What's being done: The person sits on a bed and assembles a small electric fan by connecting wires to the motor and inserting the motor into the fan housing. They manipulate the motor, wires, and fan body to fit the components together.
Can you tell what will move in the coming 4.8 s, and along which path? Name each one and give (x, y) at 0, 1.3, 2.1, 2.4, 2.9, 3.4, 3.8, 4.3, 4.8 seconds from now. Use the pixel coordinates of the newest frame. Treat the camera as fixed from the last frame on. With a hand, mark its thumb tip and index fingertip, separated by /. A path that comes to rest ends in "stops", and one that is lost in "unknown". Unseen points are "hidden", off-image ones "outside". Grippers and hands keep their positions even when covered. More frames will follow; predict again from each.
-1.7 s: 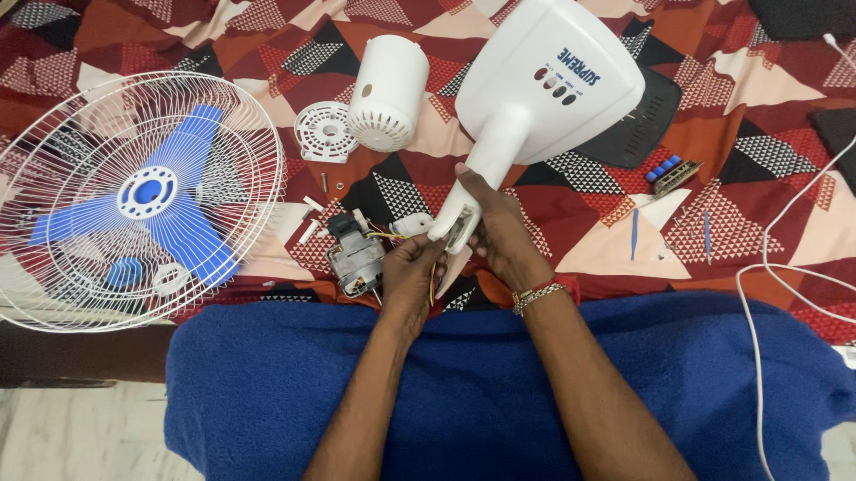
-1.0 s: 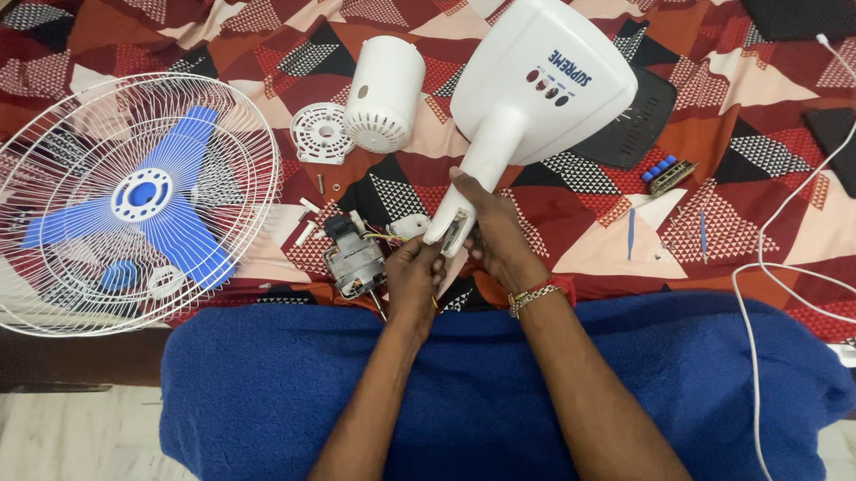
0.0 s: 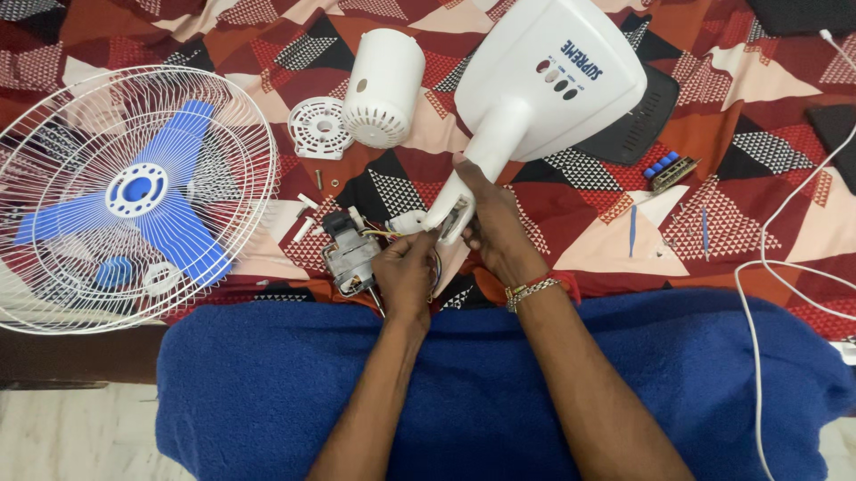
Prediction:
white fan base with neck: (528, 102) (535, 100) (500, 108) (499, 108) (499, 110) (496, 112) (502, 111) (528, 108) (575, 123)
bundle of colored wires: (436, 270) (450, 247) (468, 270) (472, 273) (476, 275) (468, 280) (460, 272) (448, 283) (461, 285)
left hand: (434, 230)/(440, 242) (450, 231)/(456, 249) (470, 241)/(483, 242) (474, 240)/(483, 260) (471, 249)/(480, 259) (467, 257)/(472, 246) (465, 280)/(425, 228) (449, 259)/(421, 220) (470, 286)/(435, 231)
right hand: (457, 159)/(454, 200) (484, 147)/(463, 183) (492, 143)/(468, 188) (490, 146)/(469, 195) (486, 154)/(471, 201) (474, 171)/(466, 217) (474, 176)/(464, 214) (470, 196)/(457, 209) (496, 218)/(471, 200)

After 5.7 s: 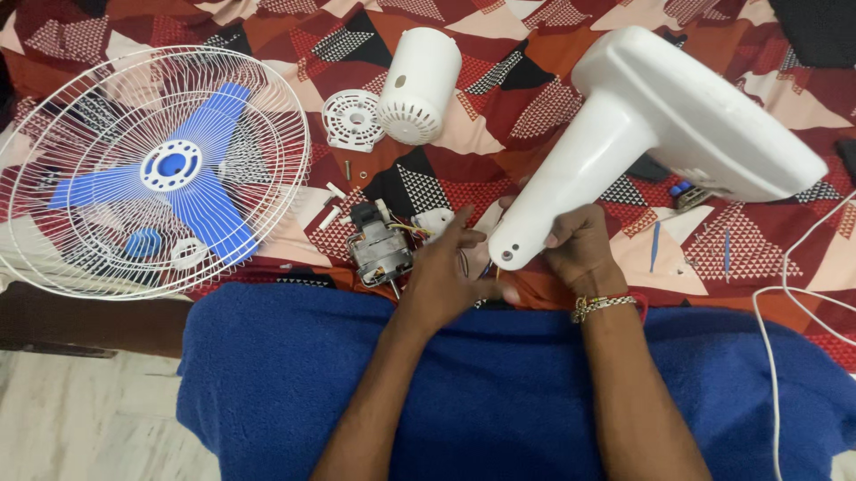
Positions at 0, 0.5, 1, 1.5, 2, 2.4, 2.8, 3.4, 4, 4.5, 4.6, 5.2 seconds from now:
white fan base with neck: (639, 128) (647, 131) (659, 136) (658, 139) (643, 143) (650, 151) (639, 148) (617, 128) (624, 128) (659, 143) (659, 148) (629, 134)
bundle of colored wires: (487, 273) (471, 244) (478, 248) (477, 233) (466, 233) (469, 237) (470, 236) (458, 239) (459, 234) (465, 229) (466, 231) (459, 236)
left hand: (514, 297)/(466, 203) (463, 252)/(472, 239) (471, 253)/(476, 236) (468, 234)/(483, 249) (468, 227)/(465, 225) (468, 238)/(475, 217) (471, 245)/(473, 234) (462, 241)/(464, 229) (462, 243)/(459, 218) (468, 233)/(463, 216) (471, 234)/(469, 226) (465, 230)/(464, 225)
right hand: (560, 238)/(524, 184) (551, 236)/(528, 179) (560, 232)/(533, 174) (556, 234)/(537, 173) (542, 235)/(521, 178) (551, 231)/(533, 178) (548, 229)/(528, 185) (531, 240)/(499, 197) (538, 236)/(507, 192) (544, 228)/(529, 183) (542, 227)/(531, 181) (533, 237)/(513, 190)

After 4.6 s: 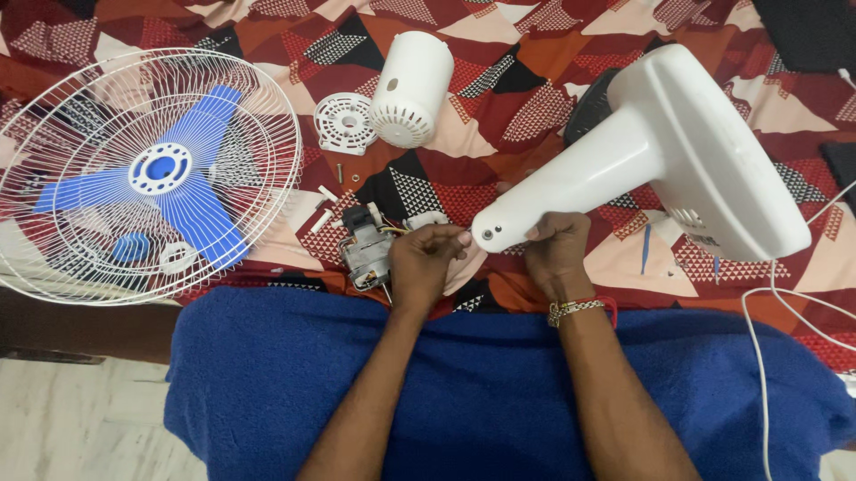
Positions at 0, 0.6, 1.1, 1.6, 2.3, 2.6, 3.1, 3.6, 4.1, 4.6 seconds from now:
white fan base with neck: (655, 152) (626, 139) (657, 160) (660, 157) (642, 142) (636, 150) (634, 151) (629, 143) (621, 144) (620, 148)
left hand: (468, 236)/(466, 229) (461, 232)/(461, 228) (475, 252)/(469, 212) (462, 245)/(482, 211) (482, 253)/(470, 184) (474, 238)/(472, 196) (475, 241)/(450, 179) (480, 245)/(482, 214) (466, 232)/(461, 205) (459, 229)/(467, 216)
right hand: (539, 231)/(528, 184) (530, 241)/(510, 193) (562, 225)/(545, 178) (538, 226)/(535, 181) (530, 224)/(533, 211) (530, 226)/(528, 212) (534, 220)/(542, 220) (536, 220)/(544, 220) (527, 225)/(534, 221) (526, 222)/(534, 224)

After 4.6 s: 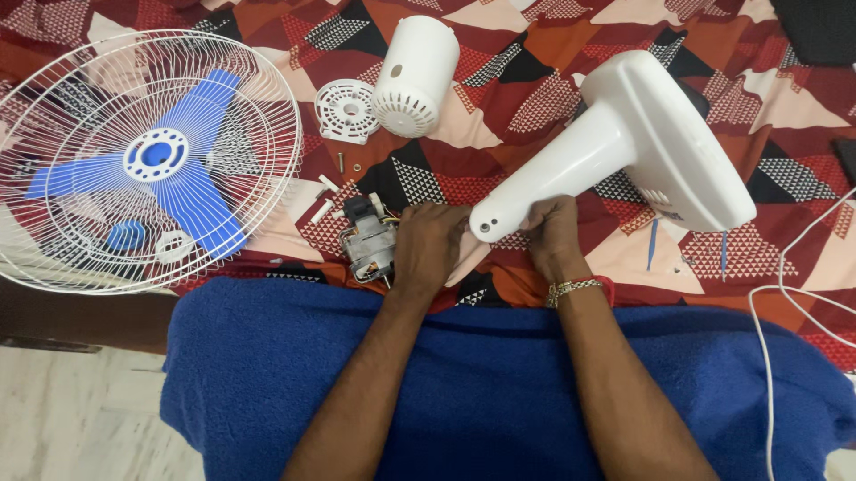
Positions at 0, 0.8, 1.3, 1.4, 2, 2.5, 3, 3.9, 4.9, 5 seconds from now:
white fan base with neck: (629, 142) (629, 148) (628, 148) (626, 148) (625, 155) (620, 152) (614, 162) (617, 153) (627, 153) (629, 158)
metal fan motor with white bracket: (369, 243) (369, 243) (369, 243) (369, 243) (367, 244) (365, 250) (366, 252) (351, 260) stops
left hand: (462, 224)/(470, 210) (460, 230)/(460, 208) (470, 234)/(454, 183) (470, 233)/(455, 177) (414, 264)/(395, 220) (404, 279)/(383, 186) (451, 265)/(438, 191) (432, 238)/(436, 225) (446, 230)/(439, 230) (442, 231)/(441, 226)
right hand: (529, 217)/(538, 219) (529, 206)/(530, 208) (529, 210)/(531, 211) (528, 210)/(528, 212) (526, 210)/(525, 216) (503, 221)/(502, 209) (502, 223)/(502, 210) (500, 238)/(493, 198) (500, 237)/(511, 172) (501, 237)/(513, 173)

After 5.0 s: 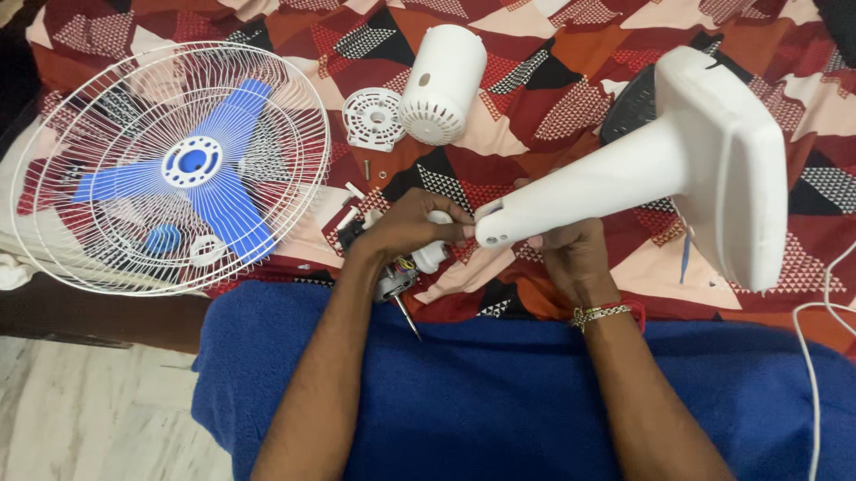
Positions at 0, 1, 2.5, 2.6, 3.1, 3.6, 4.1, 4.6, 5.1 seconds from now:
white fan base with neck: (671, 163) (651, 177) (665, 196) (662, 193) (655, 187) (651, 198) (649, 183) (642, 179) (639, 177)
bundle of colored wires: (467, 232) (456, 232) (448, 235) (447, 235) (448, 235) (446, 238) (446, 249) hidden hidden
left hand: (471, 236)/(471, 231) (454, 229)/(460, 232) (458, 225)/(460, 218) (457, 226)/(461, 219) (456, 229)/(460, 226) (457, 222)/(453, 212) (453, 239)/(455, 225) (457, 233)/(455, 206) (458, 232)/(455, 184)
right hand: (532, 243)/(546, 178) (532, 253)/(530, 189) (528, 251)/(543, 184) (525, 250)/(540, 186) (521, 254)/(534, 193) (516, 253)/(528, 193) (513, 238)/(511, 225) (507, 223)/(509, 207) (508, 222)/(508, 206)

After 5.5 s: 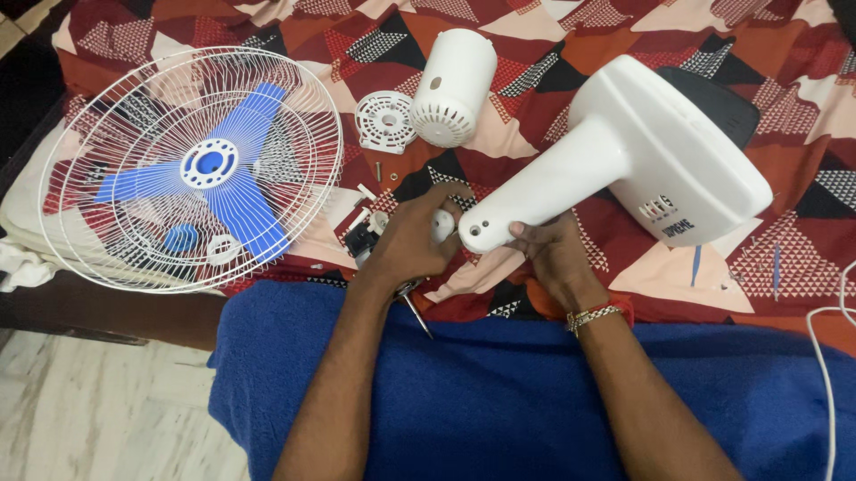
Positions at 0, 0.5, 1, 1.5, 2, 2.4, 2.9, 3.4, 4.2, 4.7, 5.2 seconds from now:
white fan base with neck: (623, 156) (621, 159) (611, 151) (629, 169) (628, 137) (623, 145) (620, 149) (604, 151) (608, 153) (628, 159) (633, 155)
metal fan motor with white bracket: (393, 259) (391, 259) (394, 259) (398, 254) (397, 257) (394, 259) (397, 258) (397, 257) (405, 252) (412, 249) (415, 252)
left hand: (456, 238)/(466, 191) (466, 239)/(462, 196) (460, 242)/(458, 188) (463, 254)/(446, 206) (463, 255)/(456, 205) (465, 258)/(451, 191) (429, 223)/(387, 199) (489, 235)/(461, 191) (447, 301)/(414, 198) (440, 274)/(439, 226) (443, 284)/(447, 234)
right hand: (511, 222)/(514, 201) (508, 215)/(513, 194) (508, 220)/(515, 190) (508, 211)/(514, 193) (499, 214)/(513, 180) (499, 215)/(511, 184) (498, 215)/(518, 189) (501, 228)/(514, 218) (537, 215)/(502, 175) (545, 232)/(515, 177) (542, 225)/(510, 180)

